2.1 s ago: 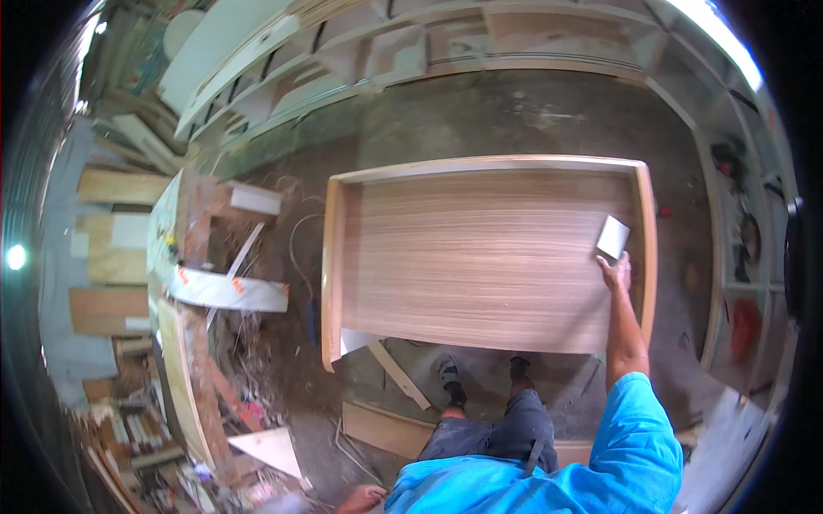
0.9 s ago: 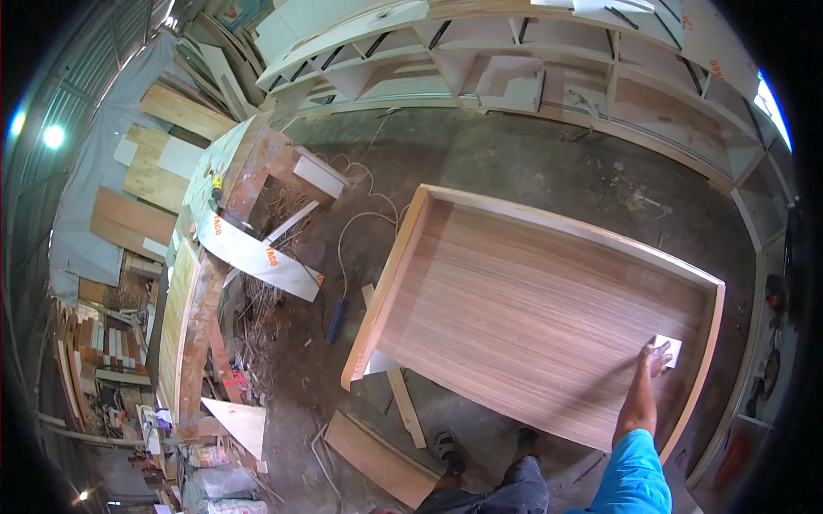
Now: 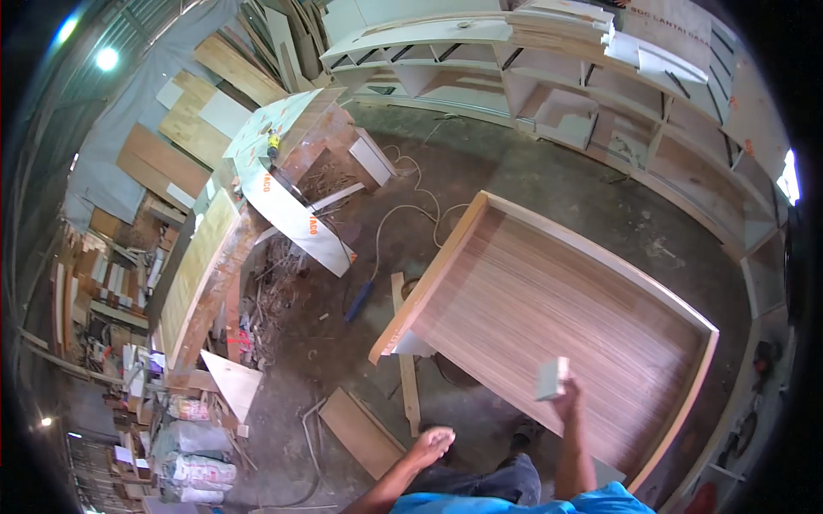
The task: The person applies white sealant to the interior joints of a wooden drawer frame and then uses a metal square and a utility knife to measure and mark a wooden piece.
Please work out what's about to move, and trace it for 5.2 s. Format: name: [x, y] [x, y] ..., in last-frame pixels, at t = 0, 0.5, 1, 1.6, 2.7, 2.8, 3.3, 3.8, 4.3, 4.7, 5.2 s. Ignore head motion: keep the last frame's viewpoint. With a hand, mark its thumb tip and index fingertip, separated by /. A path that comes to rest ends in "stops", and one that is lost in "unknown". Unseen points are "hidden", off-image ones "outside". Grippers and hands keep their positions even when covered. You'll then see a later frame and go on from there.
white sanding block: [552, 379] [329, 378] [314, 354] [403, 330] [419, 354] [419, 349] [399, 320] [418, 297] [474, 211] [483, 197] [454, 246]
left hand: [452, 436]/[452, 433] [321, 394]/[329, 391] [314, 385]/[316, 375] [322, 369]/[325, 362] [446, 258]/[440, 251] [441, 261]/[436, 253] [390, 349]/[389, 349] stops
right hand: [575, 380]/[562, 372] [353, 357]/[348, 352] [309, 367]/[332, 346] [392, 321]/[422, 328] [408, 352]/[435, 355] [409, 346]/[436, 349] [390, 320]/[411, 317] [412, 293]/[433, 289] [467, 211]/[486, 210] [477, 196]/[497, 192] [446, 242]/[467, 243]

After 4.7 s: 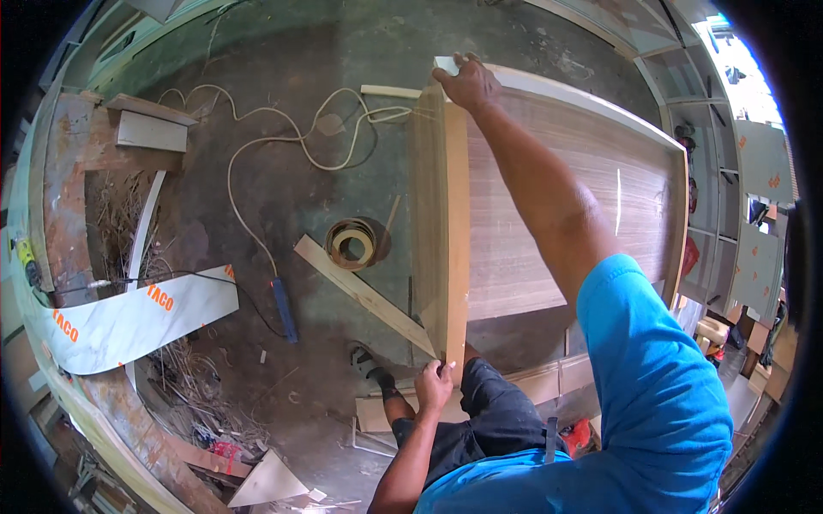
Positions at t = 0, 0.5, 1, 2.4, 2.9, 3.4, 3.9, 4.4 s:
white sanding block: [446, 69] [457, 173] [460, 297] [463, 371] [469, 216] [457, 76] [458, 111] [446, 89]
left hand: [453, 363]/[443, 367] [454, 358]/[442, 365] [405, 384]/[398, 386] [392, 395]/[382, 394] [462, 354]/[441, 354] stops
right hand: [436, 71]/[459, 55] [443, 176]/[466, 156] [449, 305]/[472, 275] [452, 374]/[476, 352] [457, 224]/[481, 200] [445, 82]/[469, 78] [448, 108]/[469, 96] [432, 92]/[459, 85]

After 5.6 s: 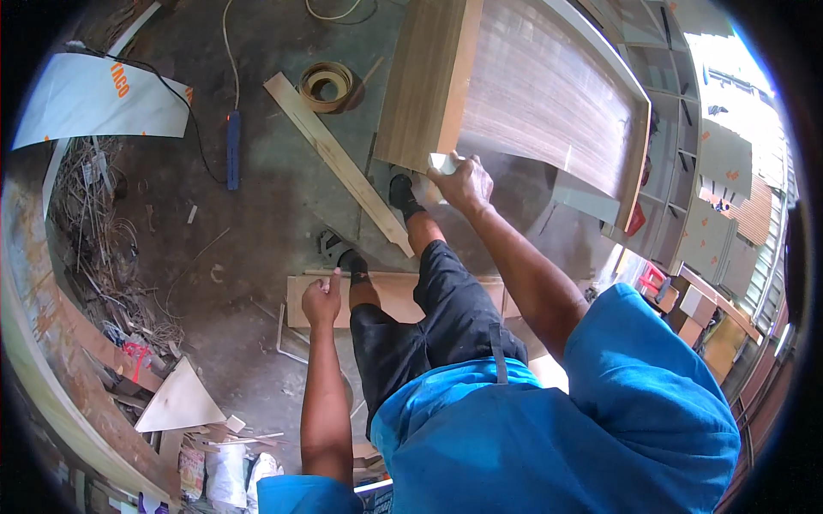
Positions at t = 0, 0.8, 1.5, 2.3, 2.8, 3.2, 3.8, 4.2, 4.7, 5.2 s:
white sanding block: [441, 164] [466, 162] [494, 55] outside outside [470, 18] [441, 154] [440, 187] [464, 169] [487, 114]
left hand: [338, 270]/[328, 287] [360, 224]/[346, 231] [437, 172]/[416, 177] [441, 177]/[414, 189] [443, 171]/[419, 185] [415, 194]/[391, 208] [332, 311]/[323, 328] [306, 301]/[295, 320] [303, 259]/[292, 284] [408, 204]/[384, 198]
right hand: [432, 171]/[455, 158] [444, 168]/[467, 155] [461, 73]/[480, 66] outside outside [451, 28]/[468, 34] [428, 160]/[451, 146] [422, 190]/[443, 178] [431, 175]/[456, 156] [444, 131]/[466, 108]

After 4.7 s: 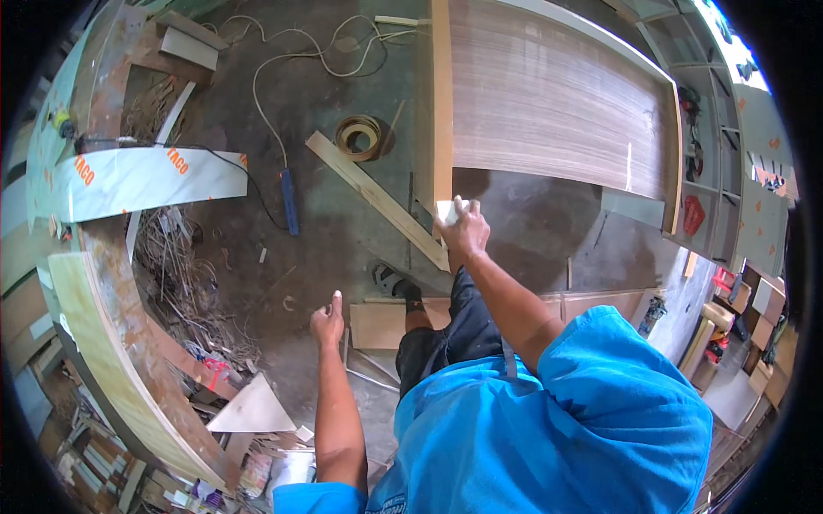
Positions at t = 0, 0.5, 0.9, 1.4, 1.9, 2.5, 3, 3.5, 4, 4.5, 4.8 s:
white sanding block: [447, 212] [453, 163] [448, 28] outside [448, 63] [451, 240] [521, 155] [508, 122] [516, 128] stops
left hand: [338, 294]/[335, 313] [415, 245]/[397, 242] unknown
right hand: [436, 216]/[459, 194] [439, 176]/[458, 148] [433, 47]/[452, 38] outside [433, 81]/[452, 74] [438, 244]/[457, 231] [505, 158]/[527, 136] [497, 123]/[502, 112] [480, 197]/[487, 200] [471, 259]/[477, 254] [441, 237]/[444, 237]

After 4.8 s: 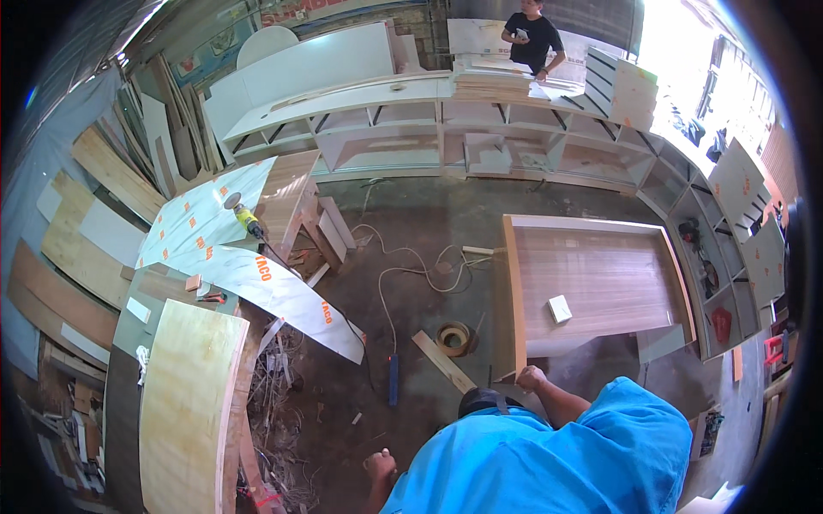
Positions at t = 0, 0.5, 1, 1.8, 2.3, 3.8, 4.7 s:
left hand: [385, 449]/[388, 463] [387, 423]/[383, 437] [386, 365]/[376, 377] [358, 287]/[357, 298] [357, 336]/[352, 343] [456, 132]/[455, 126] [369, 115]/[368, 115]
right hand: [520, 385]/[521, 387] [517, 387]/[519, 386] [493, 320]/[495, 330] [432, 249]/[434, 244] [488, 324]/[489, 323] [454, 138]/[452, 142] [459, 150]/[463, 152]

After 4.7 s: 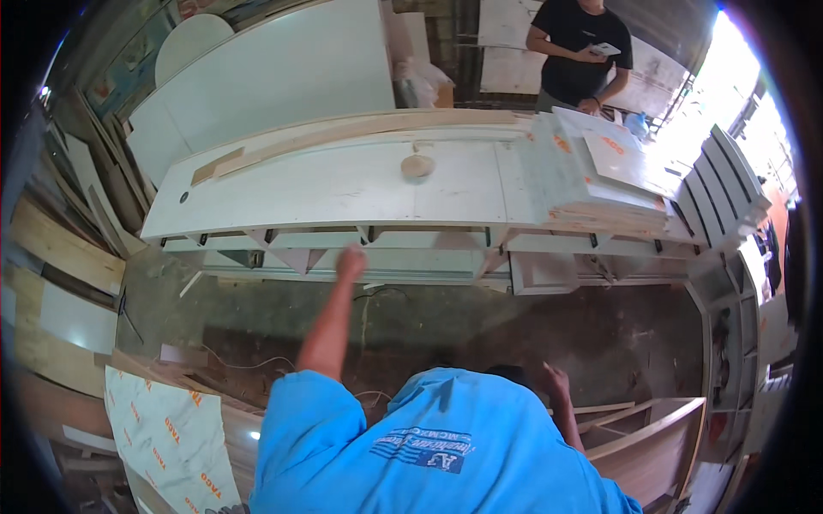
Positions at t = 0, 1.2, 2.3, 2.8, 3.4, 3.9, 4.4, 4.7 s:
left hand: [363, 254]/[359, 247] [490, 203]/[487, 190] [515, 238]/[505, 240] [560, 298]/[550, 291] [549, 317]/[539, 308] [530, 302]/[518, 295] [619, 321]/[611, 315] [583, 312]/[580, 305]
right hand: [537, 377]/[539, 372] [568, 404]/[569, 405] [553, 377]/[550, 380] [509, 412]/[505, 418] [531, 438]/[529, 440] [549, 417]/[550, 419] [582, 419]/[576, 424] [572, 417]/[562, 425]

